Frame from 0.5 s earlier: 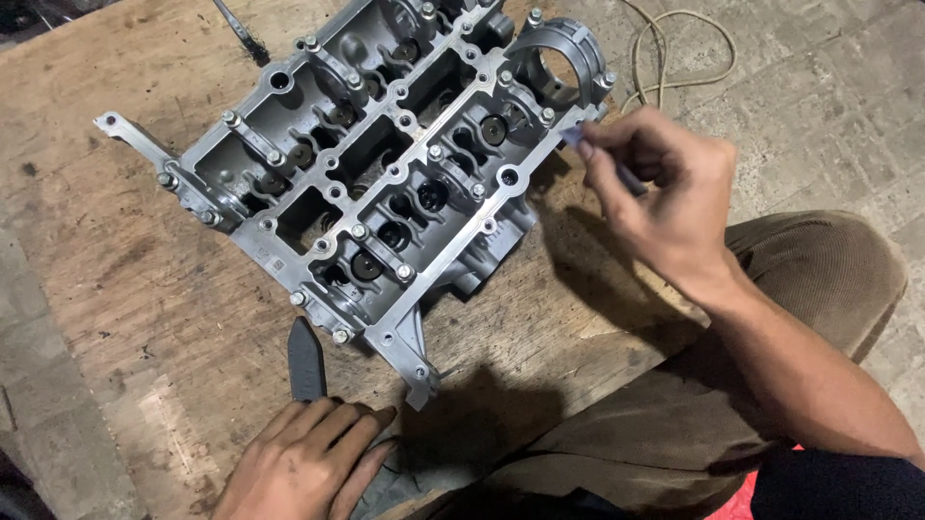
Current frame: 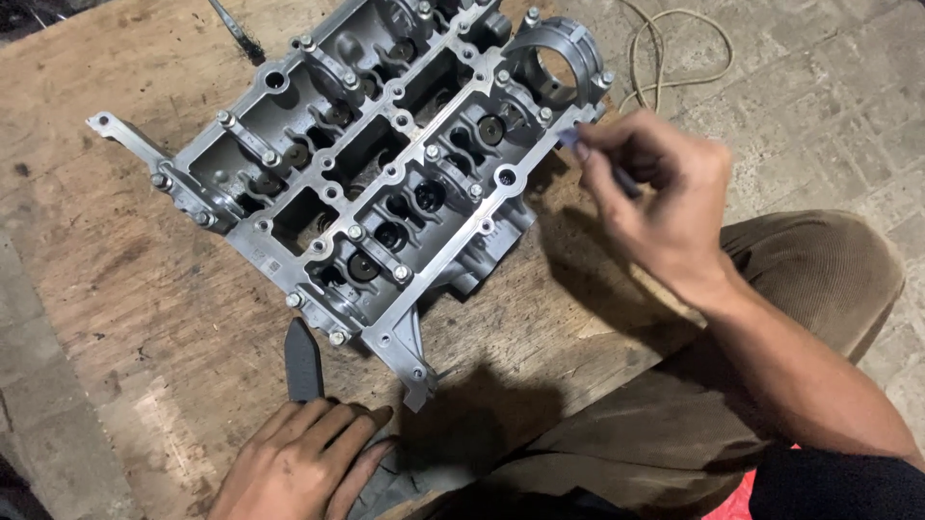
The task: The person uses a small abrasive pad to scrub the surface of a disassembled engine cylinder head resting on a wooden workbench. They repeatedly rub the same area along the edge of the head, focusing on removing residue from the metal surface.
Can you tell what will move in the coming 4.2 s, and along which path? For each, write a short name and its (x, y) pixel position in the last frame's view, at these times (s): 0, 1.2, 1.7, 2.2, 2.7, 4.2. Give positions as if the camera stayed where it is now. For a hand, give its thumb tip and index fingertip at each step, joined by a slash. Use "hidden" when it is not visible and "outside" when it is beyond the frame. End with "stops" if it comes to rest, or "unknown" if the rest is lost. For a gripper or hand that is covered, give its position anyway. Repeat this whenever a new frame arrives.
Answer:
small blue-gray abrasive pad: (598, 157) (594, 158) (573, 181) (574, 183) (577, 181) (557, 197)
right hand: (587, 144)/(581, 152) (579, 149)/(576, 155) (568, 173)/(565, 181) (566, 175)/(560, 181) (573, 171)/(563, 183) (547, 202)/(546, 186)

